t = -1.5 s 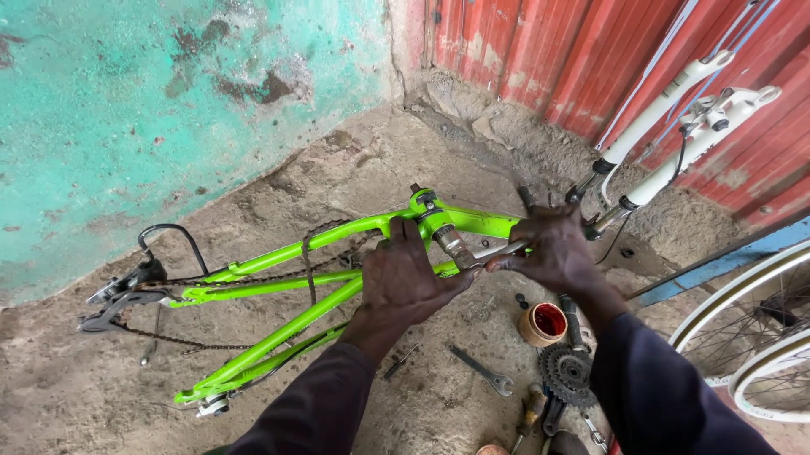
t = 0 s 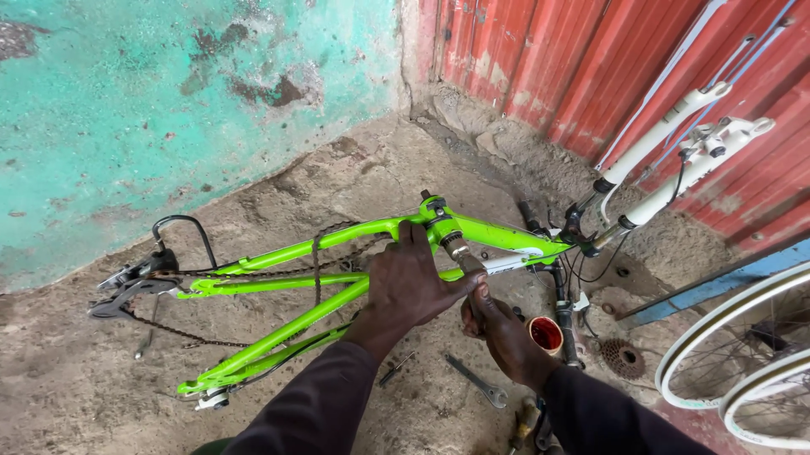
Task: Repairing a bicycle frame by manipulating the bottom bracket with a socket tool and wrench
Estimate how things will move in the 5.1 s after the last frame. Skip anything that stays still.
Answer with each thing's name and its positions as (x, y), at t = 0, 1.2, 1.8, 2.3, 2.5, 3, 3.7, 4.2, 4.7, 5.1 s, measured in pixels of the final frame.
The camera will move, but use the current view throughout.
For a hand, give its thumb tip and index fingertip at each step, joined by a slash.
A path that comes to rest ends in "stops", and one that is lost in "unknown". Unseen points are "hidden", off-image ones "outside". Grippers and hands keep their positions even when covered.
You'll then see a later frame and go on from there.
metal wrench with socket tool: (477, 283) (501, 268) (507, 257) (504, 261) (502, 263) (560, 262) (539, 259) (509, 261) stops
left hand: (481, 276)/(418, 231) (474, 286)/(425, 239) (479, 278)/(425, 240) (482, 276)/(426, 237) (481, 276)/(426, 238) (471, 266)/(422, 235) (465, 251)/(419, 237) (485, 294)/(425, 237) (481, 283)/(427, 236) (480, 282)/(425, 235)
right hand: (481, 282)/(472, 322) (487, 277)/(530, 266) (489, 276)/(533, 249) (485, 273)/(522, 266) (486, 274)/(519, 272) (542, 270)/(586, 269) (516, 270)/(560, 266) (489, 279)/(535, 255) (485, 277)/(533, 249) (487, 272)/(533, 254)

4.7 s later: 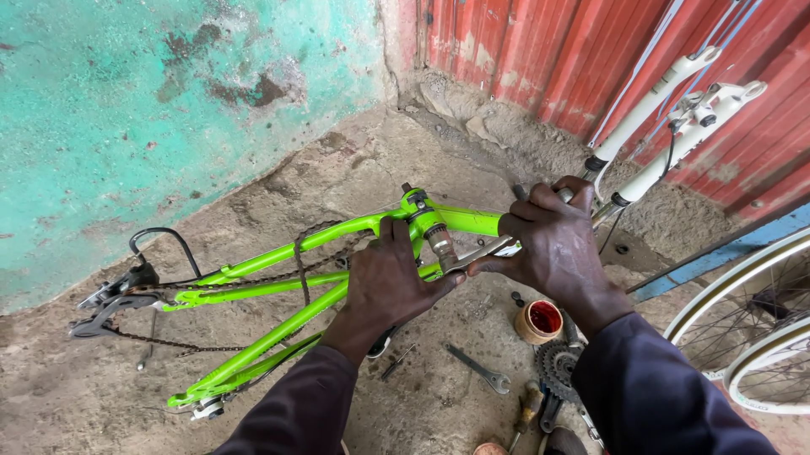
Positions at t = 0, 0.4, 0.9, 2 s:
right hand: (463, 272)/(511, 239) (466, 267)/(512, 245) (469, 267)/(510, 236) (464, 272)/(490, 271)

